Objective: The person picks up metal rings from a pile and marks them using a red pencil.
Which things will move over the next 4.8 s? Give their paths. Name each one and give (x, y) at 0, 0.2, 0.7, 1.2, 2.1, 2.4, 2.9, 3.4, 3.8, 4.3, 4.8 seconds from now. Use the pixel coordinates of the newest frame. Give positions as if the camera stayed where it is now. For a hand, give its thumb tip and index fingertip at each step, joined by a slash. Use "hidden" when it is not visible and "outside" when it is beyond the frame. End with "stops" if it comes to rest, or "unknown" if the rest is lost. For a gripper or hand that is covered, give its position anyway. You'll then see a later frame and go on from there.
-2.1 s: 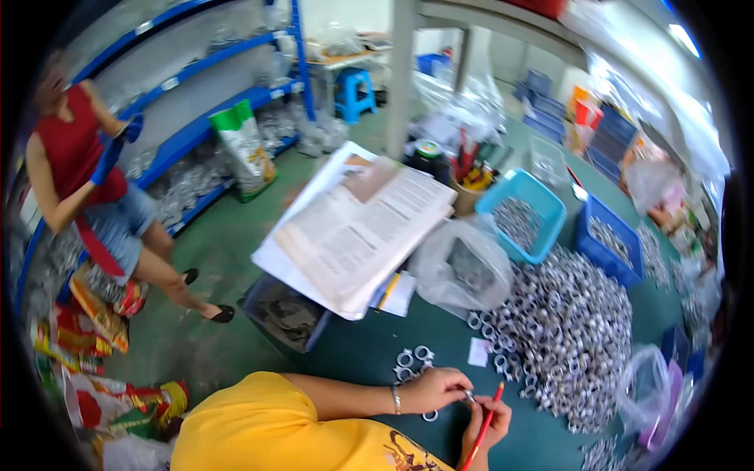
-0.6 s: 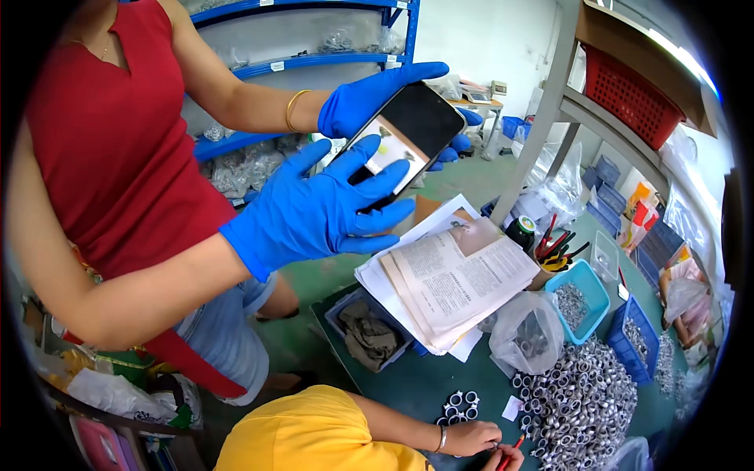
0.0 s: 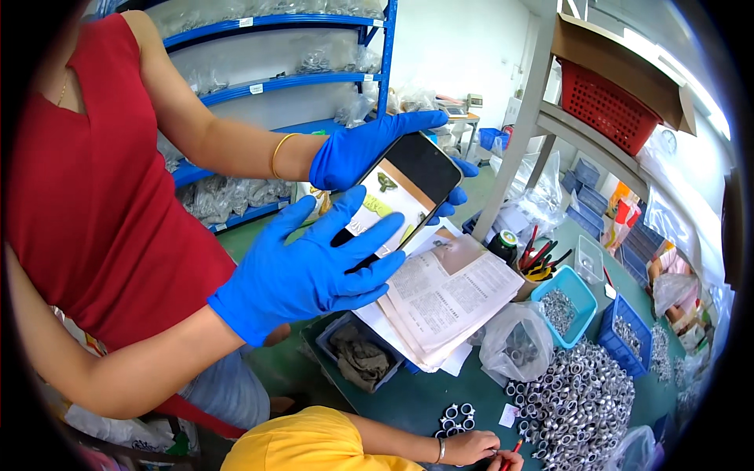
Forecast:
red pencil: (511, 457) (511, 456) (510, 460) (506, 466) (509, 462) (509, 462) outside (518, 465) (519, 445) stops
silver metal ring: hidden hidden hidden hidden hidden hidden hidden (503, 436) (501, 421) (501, 413) (505, 415)
left hand: (492, 452)/(494, 448) (491, 452)/(493, 448) (491, 452)/(493, 447) (491, 453)/(492, 448) (491, 453)/(492, 449) (491, 452)/(492, 448) (491, 453)/(492, 449) (494, 444)/(506, 431) (492, 427)/(503, 413) (495, 417)/(504, 405) (496, 418)/(507, 405)

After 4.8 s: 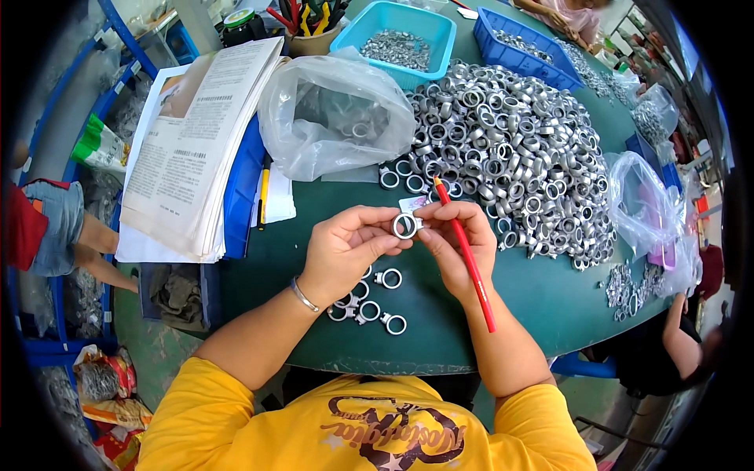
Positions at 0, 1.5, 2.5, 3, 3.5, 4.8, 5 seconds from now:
red pencil: (465, 256) (463, 257) (467, 260) (462, 261) (461, 264) (432, 275) (442, 273)
silver metal ring: (391, 278) (391, 278) (391, 278) (391, 278) (391, 278) (393, 258) (390, 247)
left hand: (394, 239)/(398, 210) (396, 243)/(398, 217) (393, 246)/(394, 216) (391, 241)/(393, 215) (388, 241)/(387, 213) (372, 231)/(370, 224) (387, 256)/(388, 239)
right hand: (422, 232)/(437, 211) (421, 235)/(436, 215) (417, 244)/(441, 216) (416, 241)/(437, 219) (416, 240)/(433, 225) (401, 252)/(409, 239) (402, 249)/(416, 231)

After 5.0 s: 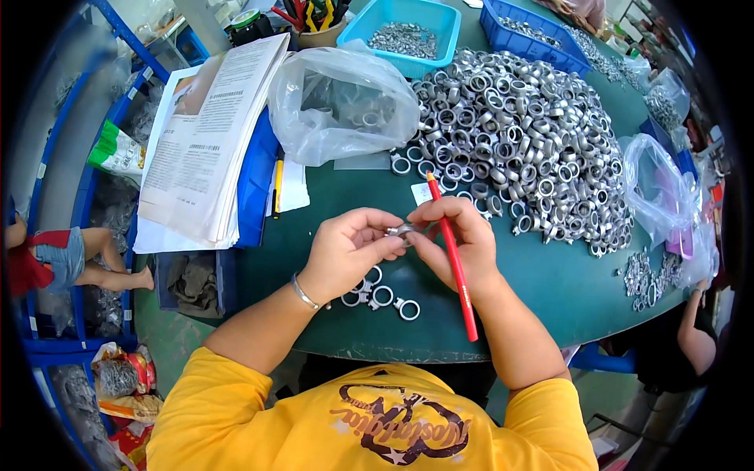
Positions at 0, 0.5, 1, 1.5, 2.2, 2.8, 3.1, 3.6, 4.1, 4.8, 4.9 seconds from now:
red pencil: (454, 257) (454, 258) (457, 254) (464, 250) (457, 254) (455, 253) (455, 256) (452, 256) (536, 254) (461, 318) (427, 322)
silver metal ring: (401, 231) (400, 234) (399, 229) (400, 229) (400, 232) (400, 231) (401, 235) (395, 233) (505, 213) hidden hidden
small bunch of metal rings: (369, 288) (369, 288) (369, 288) (369, 288) (369, 288) (369, 288) (369, 288) (369, 288) (361, 274) (373, 275) (383, 274)
left hand: (398, 240)/(399, 224) (393, 242)/(394, 220) (393, 244)/(388, 208) (392, 243)/(394, 216) (390, 240)/(389, 221) (391, 243)/(389, 224) (393, 244)/(391, 225) (390, 246)/(386, 228) (360, 245)/(353, 227) (355, 305)/(365, 239) (369, 303)/(370, 247)
right hand: (414, 233)/(426, 215) (411, 244)/(428, 223) (410, 245)/(429, 217) (416, 237)/(436, 213) (414, 242)/(428, 218) (409, 245)/(426, 217) (408, 247)/(422, 222) (406, 246)/(418, 223) (508, 215)/(524, 207) (436, 310)/(446, 280) (421, 321)/(427, 293)

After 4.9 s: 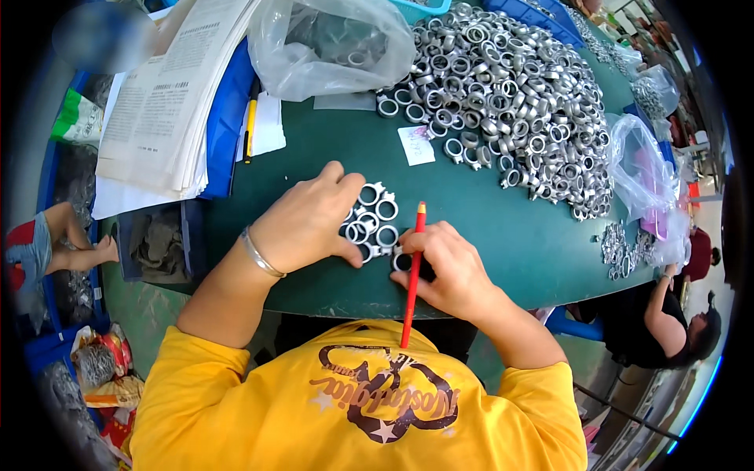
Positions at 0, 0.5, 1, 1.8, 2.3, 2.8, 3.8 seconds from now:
red pencil: (415, 274) (449, 231) (440, 228) (445, 236) (438, 230) (438, 231) (498, 226)
silver metal ring: (402, 261) (408, 196) (409, 190) (408, 196) (408, 194) (409, 195) (402, 189)
small bunch of metal rings: (370, 221) (400, 217) stops
left hand: (351, 254)/(354, 192) (394, 198)/(392, 195) (401, 210)/(400, 205) (400, 215)/(397, 207) (400, 214)/(399, 200) (401, 217)/(399, 200) (393, 212)/(394, 198)
right hand: (407, 274)/(416, 243) (413, 219)/(449, 183) (408, 218)/(441, 190) (412, 212)/(434, 189) (410, 214)/(435, 190) (414, 209)/(439, 185) (460, 195)/(464, 182)

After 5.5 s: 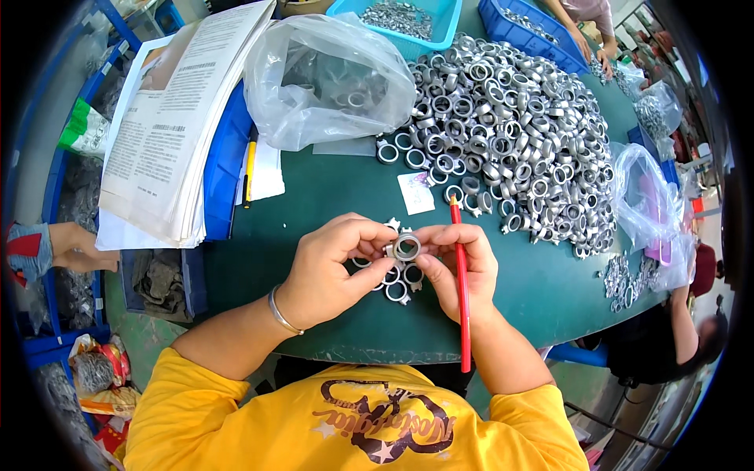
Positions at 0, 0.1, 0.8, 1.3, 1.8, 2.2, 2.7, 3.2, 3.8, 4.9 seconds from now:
red pencil: (462, 283) (462, 282) (465, 283) (465, 280) (458, 282) (455, 284) (453, 284) (461, 281) (465, 260) (464, 277)
silver metal ring: (406, 247) (407, 246) (409, 248) (407, 246) (405, 248) (405, 257) (404, 253) (403, 250) (364, 133) hidden
left hand: (389, 259)/(390, 237) (390, 257)/(389, 240) (389, 260)/(388, 246) (384, 257)/(384, 237) (387, 255)/(386, 234) (392, 267)/(393, 245) (398, 268)/(396, 247) (389, 257)/(392, 238) (352, 148)/(345, 130) (407, 266)/(411, 226)
right hand: (418, 256)/(436, 237) (418, 257)/(436, 236) (423, 254)/(441, 239) (418, 262)/(442, 237) (411, 263)/(437, 238) (410, 263)/(429, 247) (417, 258)/(432, 247) (414, 259)/(435, 240) (435, 223)/(446, 219) (427, 239)/(441, 238)

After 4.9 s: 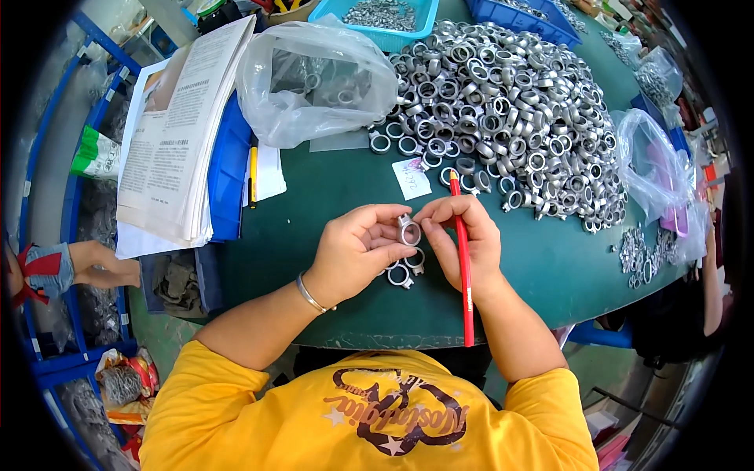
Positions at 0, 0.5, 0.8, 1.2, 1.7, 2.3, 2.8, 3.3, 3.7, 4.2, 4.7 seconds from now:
red pencil: (464, 258) (462, 257) (460, 258) (518, 239) (619, 180) (444, 242) (456, 242) (444, 248) (449, 243) stops
silver metal ring: (410, 232) (407, 229) (404, 233) (482, 186) hidden hidden hidden hidden hidden hidden hidden
left hand: (407, 251)/(408, 212) (409, 250)/(412, 209) (407, 250)/(408, 211) (378, 223)/(372, 190) (360, 188)/(353, 169) (379, 203)/(376, 183) (400, 235)/(393, 191) (398, 228)/(386, 198) (392, 221)/(387, 207) stops
right hand: (424, 223)/(437, 220) (420, 229)/(435, 220) (414, 232)/(428, 220) (488, 181)/(505, 180) (603, 155)/(607, 153) (405, 209)/(428, 204) (413, 206)/(436, 202) (398, 227)/(428, 213) (405, 218)/(433, 208) stops

